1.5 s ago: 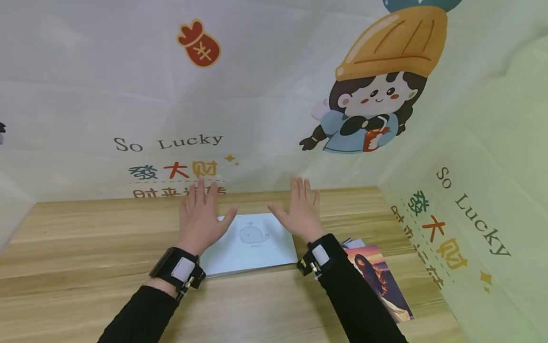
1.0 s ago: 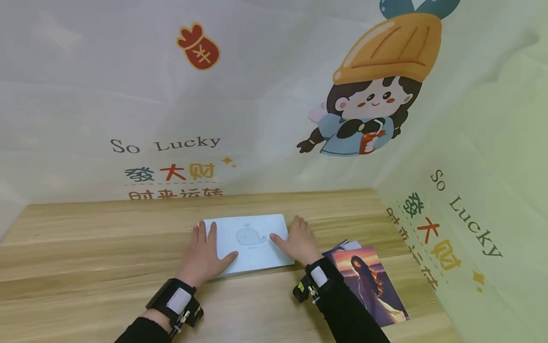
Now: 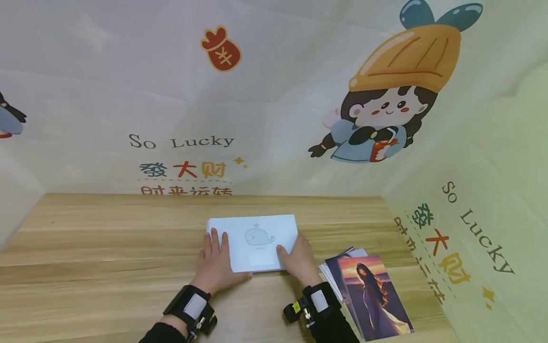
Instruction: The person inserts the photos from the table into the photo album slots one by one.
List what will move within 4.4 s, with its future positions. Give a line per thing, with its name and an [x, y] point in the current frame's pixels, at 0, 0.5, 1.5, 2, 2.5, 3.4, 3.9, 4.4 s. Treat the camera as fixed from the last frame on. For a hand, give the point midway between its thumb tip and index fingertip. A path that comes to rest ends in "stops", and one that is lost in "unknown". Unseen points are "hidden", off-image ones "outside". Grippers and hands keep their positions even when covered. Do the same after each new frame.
light blue whale photo album: [253, 244] [259, 235] [207, 238] [203, 242] stops
photo of woman at sunset: [374, 295] [374, 295] [374, 295] [374, 295] [374, 295] [374, 295] [369, 294] [350, 241]
left hand: [233, 247] [241, 241] [141, 222] [113, 238] [187, 237] [201, 241] stops
right hand: [282, 236] [286, 210] [231, 243] [238, 244] [238, 243] unknown

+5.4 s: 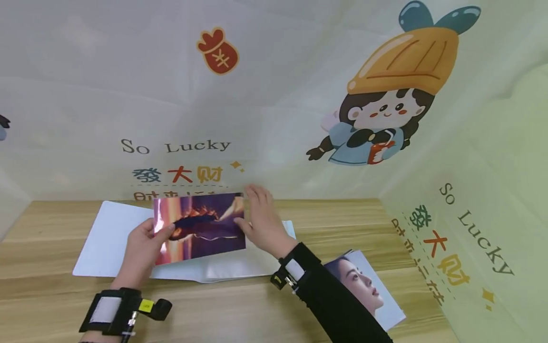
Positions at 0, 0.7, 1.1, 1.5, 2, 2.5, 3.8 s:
light blue whale photo album: [197, 267] [197, 267] [197, 267] [197, 267] [197, 267] [197, 267] [199, 245]
photo of woman at sunset: [200, 228] [155, 247] [175, 249] [198, 250] [223, 249] [242, 249] [239, 237]
left hand: [174, 220] [132, 237] [150, 240] [170, 239] [190, 237] [207, 245] [210, 248]

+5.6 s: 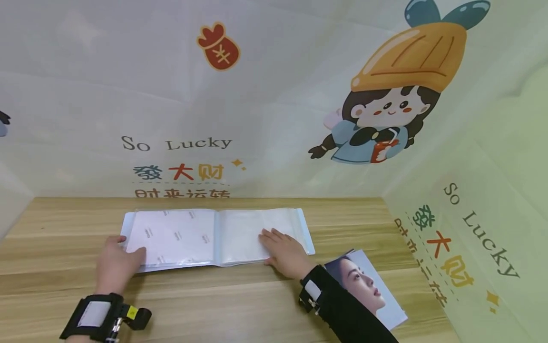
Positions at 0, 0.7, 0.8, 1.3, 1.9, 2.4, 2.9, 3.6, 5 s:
close-up face profile photo: [365, 291] [365, 291] [365, 291] [363, 292] [360, 276] [324, 226] [274, 225] [247, 227] [215, 234]
left hand: [136, 239] [187, 240] [186, 238] [184, 233] stops
right hand: [257, 243] [297, 241] [312, 244] [337, 265] [341, 245] [328, 203] [286, 203] [262, 204] [247, 213]

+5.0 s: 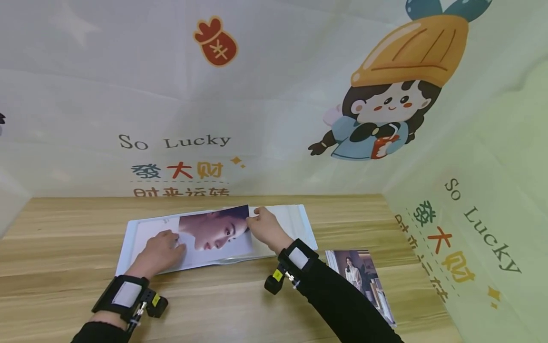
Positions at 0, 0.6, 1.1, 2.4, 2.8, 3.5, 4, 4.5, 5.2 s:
close-up face profile photo: [215, 232] [195, 237] [180, 239] [170, 249] stops
photo of person in white outfit: [360, 284] [360, 284] [360, 284] [360, 284] [359, 290] [356, 289] [354, 287] [343, 265] [276, 244]
left hand: [181, 236] [183, 235] [184, 235] [183, 235] [183, 235] [182, 235] [182, 235] [189, 233] [265, 211]
right hand: [247, 211] [221, 217] [208, 222] [332, 246] [335, 253] [333, 255] [332, 255] [322, 234] [260, 212]

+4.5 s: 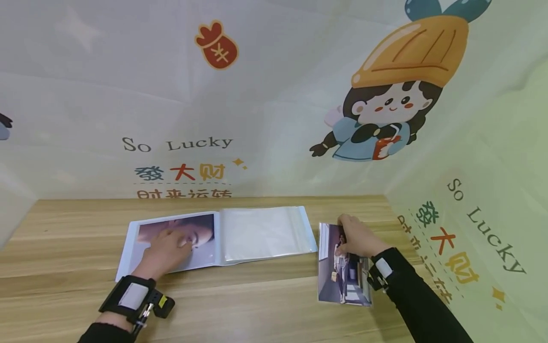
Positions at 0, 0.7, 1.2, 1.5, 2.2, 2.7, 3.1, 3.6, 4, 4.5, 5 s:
photo of person in white outfit: [344, 265] [275, 243] [251, 233] [207, 216] [175, 226] [187, 227] [187, 229] [211, 230] [232, 230] [253, 231] [269, 233]
left hand: [192, 234] [267, 212] [228, 221] [185, 213] [150, 225] [161, 226] [160, 230] [187, 231] [201, 228] [220, 233] [227, 237]
right hand: [325, 234] [262, 213] [260, 188] [266, 207] [269, 228] stops

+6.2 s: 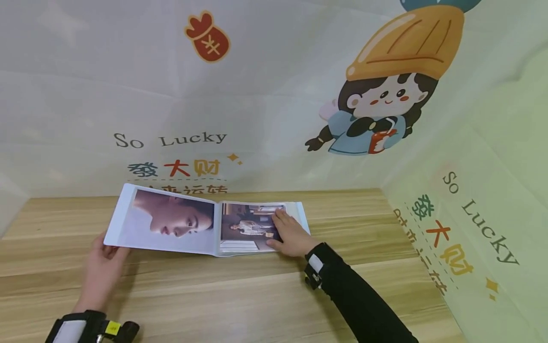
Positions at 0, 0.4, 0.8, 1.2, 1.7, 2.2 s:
light blue whale photo album: hidden [220, 225] [250, 225] [260, 217] [268, 220] [267, 226]
right hand: [264, 224] [243, 217] [226, 198] [264, 174] [293, 194] [290, 216]

